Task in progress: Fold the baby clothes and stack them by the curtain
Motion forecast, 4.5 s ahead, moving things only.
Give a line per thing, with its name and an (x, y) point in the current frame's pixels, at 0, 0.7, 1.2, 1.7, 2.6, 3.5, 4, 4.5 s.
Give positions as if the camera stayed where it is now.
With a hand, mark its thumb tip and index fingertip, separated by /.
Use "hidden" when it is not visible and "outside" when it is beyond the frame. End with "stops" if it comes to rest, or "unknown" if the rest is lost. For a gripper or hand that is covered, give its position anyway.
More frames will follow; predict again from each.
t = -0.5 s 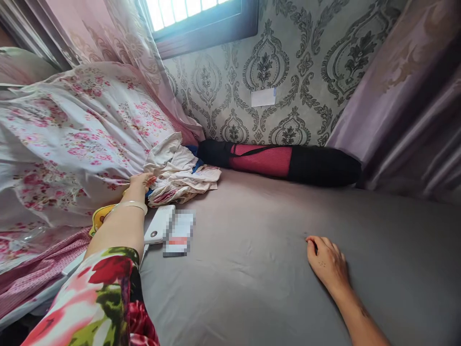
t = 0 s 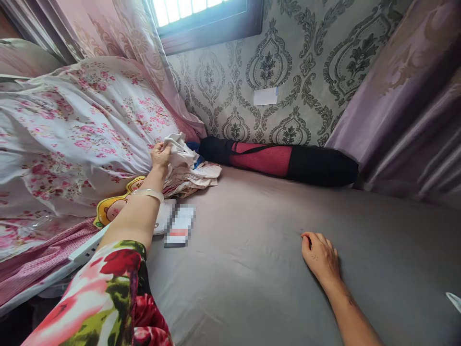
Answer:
pale pink long-sleeved baby shirt: (197, 168) (240, 189) (273, 226) (278, 237) (300, 228) (316, 264) (321, 258) (332, 258)
right hand: (306, 238)/(302, 238) (305, 239)/(302, 238) (306, 234)/(309, 218) (298, 241)/(293, 225) (338, 225)/(347, 230) (344, 245)/(331, 227) (340, 231)/(334, 230) (354, 232)/(352, 231)

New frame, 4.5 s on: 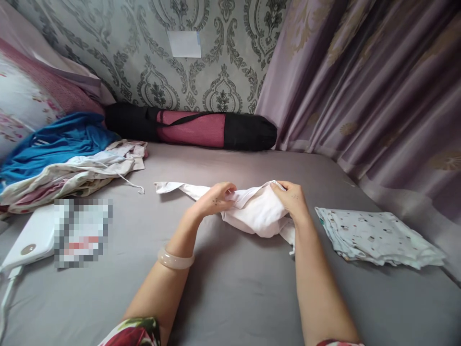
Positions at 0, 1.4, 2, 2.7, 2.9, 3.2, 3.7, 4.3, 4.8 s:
pale pink long-sleeved baby shirt: (256, 209) (255, 210) (245, 206) (226, 161) (225, 154) (232, 148) (227, 149) (228, 156) (220, 230)
left hand: (233, 203)/(237, 195) (229, 206)/(227, 200) (214, 186)/(213, 185) (173, 94)/(174, 98) (174, 90)/(173, 95) (179, 89)/(179, 98) (176, 84)/(178, 91) (160, 78)/(167, 90) (118, 106)/(129, 125)
right hand: (271, 184)/(271, 183) (276, 202)/(272, 200) (278, 205)/(276, 205) (291, 116)/(291, 121) (288, 104)/(287, 111) (285, 102)/(283, 107) (283, 101)/(282, 106) (297, 92)/(290, 101) (308, 123)/(303, 136)

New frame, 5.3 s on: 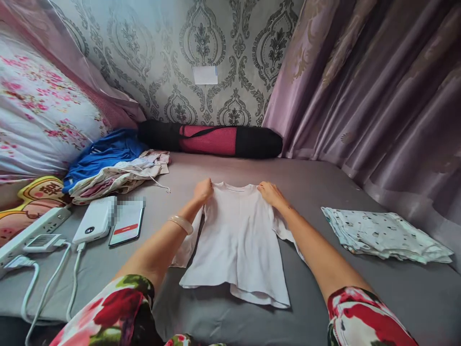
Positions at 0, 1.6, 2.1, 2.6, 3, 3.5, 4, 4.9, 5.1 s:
pale pink long-sleeved baby shirt: (236, 237) (233, 218) stops

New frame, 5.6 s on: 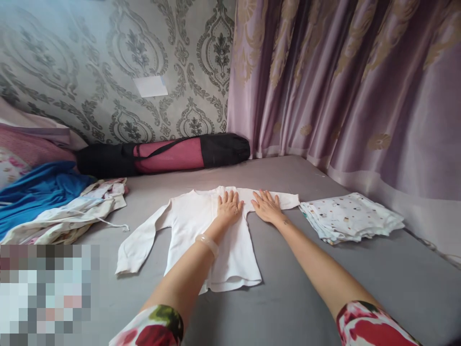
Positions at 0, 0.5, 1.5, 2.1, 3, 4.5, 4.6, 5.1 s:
left hand: (242, 202)/(236, 193) (211, 222)/(214, 219) (149, 252)/(150, 244) (101, 228)/(110, 223) (156, 233)/(156, 239) (163, 289)/(169, 288) (163, 294)/(163, 298) (179, 239)/(173, 244)
right hand: (252, 201)/(254, 193) (257, 197)/(258, 190) (179, 208)/(177, 203) (159, 217)/(165, 206) (179, 224)/(180, 209) (265, 268)/(262, 278) (267, 270)/(264, 281) (215, 229)/(212, 219)

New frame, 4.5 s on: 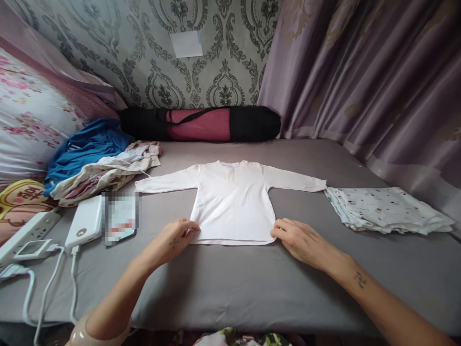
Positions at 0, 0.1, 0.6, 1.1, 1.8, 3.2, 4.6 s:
left hand: (196, 231)/(199, 232) (196, 234)/(194, 238) (207, 198)/(201, 202) (198, 201)/(192, 200) (225, 195)/(226, 195) (319, 260)/(309, 231) (268, 194)/(267, 190)
right hand: (284, 235)/(279, 243) (287, 237)/(281, 245) (239, 196)/(236, 187) (238, 199)/(238, 186) (272, 194)/(264, 194) (278, 183)/(271, 183) (304, 150)/(304, 151)

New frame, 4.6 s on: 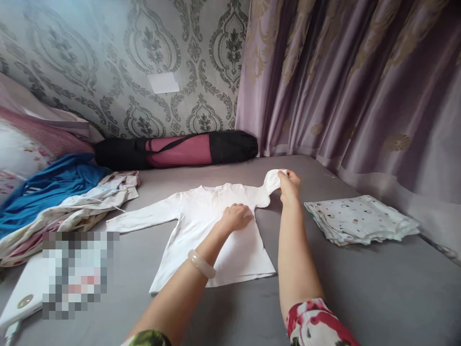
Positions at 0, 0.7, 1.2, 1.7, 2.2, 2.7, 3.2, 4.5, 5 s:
left hand: (251, 216)/(250, 211) (252, 203)/(246, 189) unknown
right hand: (278, 170)/(278, 170) (290, 163)/(287, 170) (257, 161)/(257, 166) (223, 176)/(223, 176) (228, 188)/(223, 186) (216, 202)/(217, 193) (233, 194)/(242, 186) (221, 198)/(227, 190) (187, 211)/(195, 198)

